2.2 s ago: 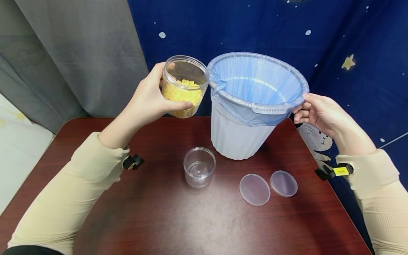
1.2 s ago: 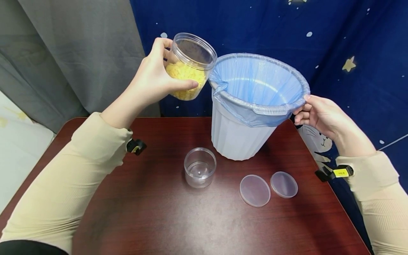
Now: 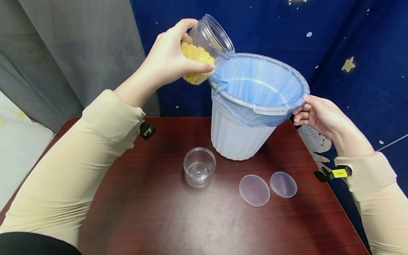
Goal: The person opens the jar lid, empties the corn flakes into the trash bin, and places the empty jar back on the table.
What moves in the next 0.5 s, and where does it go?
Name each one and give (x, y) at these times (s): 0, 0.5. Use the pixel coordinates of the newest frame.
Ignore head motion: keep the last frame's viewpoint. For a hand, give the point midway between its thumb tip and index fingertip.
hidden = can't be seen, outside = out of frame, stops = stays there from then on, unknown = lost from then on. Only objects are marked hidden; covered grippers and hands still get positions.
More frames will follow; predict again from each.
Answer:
clear plastic jar: (207, 49) (214, 38)
left hand: (201, 44) (209, 35)

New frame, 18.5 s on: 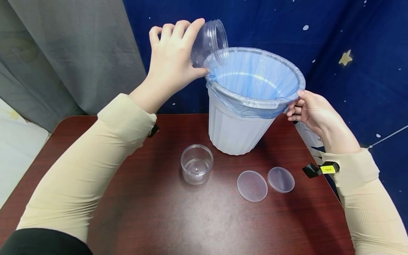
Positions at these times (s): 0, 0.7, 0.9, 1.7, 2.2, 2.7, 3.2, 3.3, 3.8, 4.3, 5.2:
clear plastic jar: (205, 45) (192, 56) (187, 59) (167, 85) (162, 109) (158, 125) (157, 142) (156, 146) (156, 157) (157, 162) hidden
left hand: (203, 45) (186, 52) (181, 56) (161, 83) (155, 108) (151, 126) (150, 143) (151, 145) (151, 158) (152, 164) unknown

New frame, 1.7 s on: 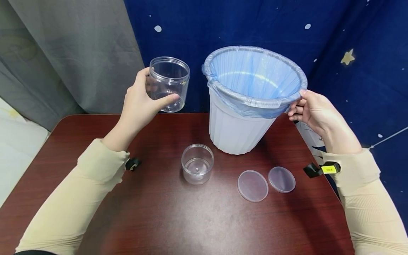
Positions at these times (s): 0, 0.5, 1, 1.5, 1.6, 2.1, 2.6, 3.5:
clear plastic jar: (168, 84) (163, 108) (159, 124) (157, 142) (157, 145) (157, 156) (158, 162) hidden
left hand: (162, 82) (155, 107) (151, 125) (151, 142) (151, 145) (151, 157) (153, 163) unknown

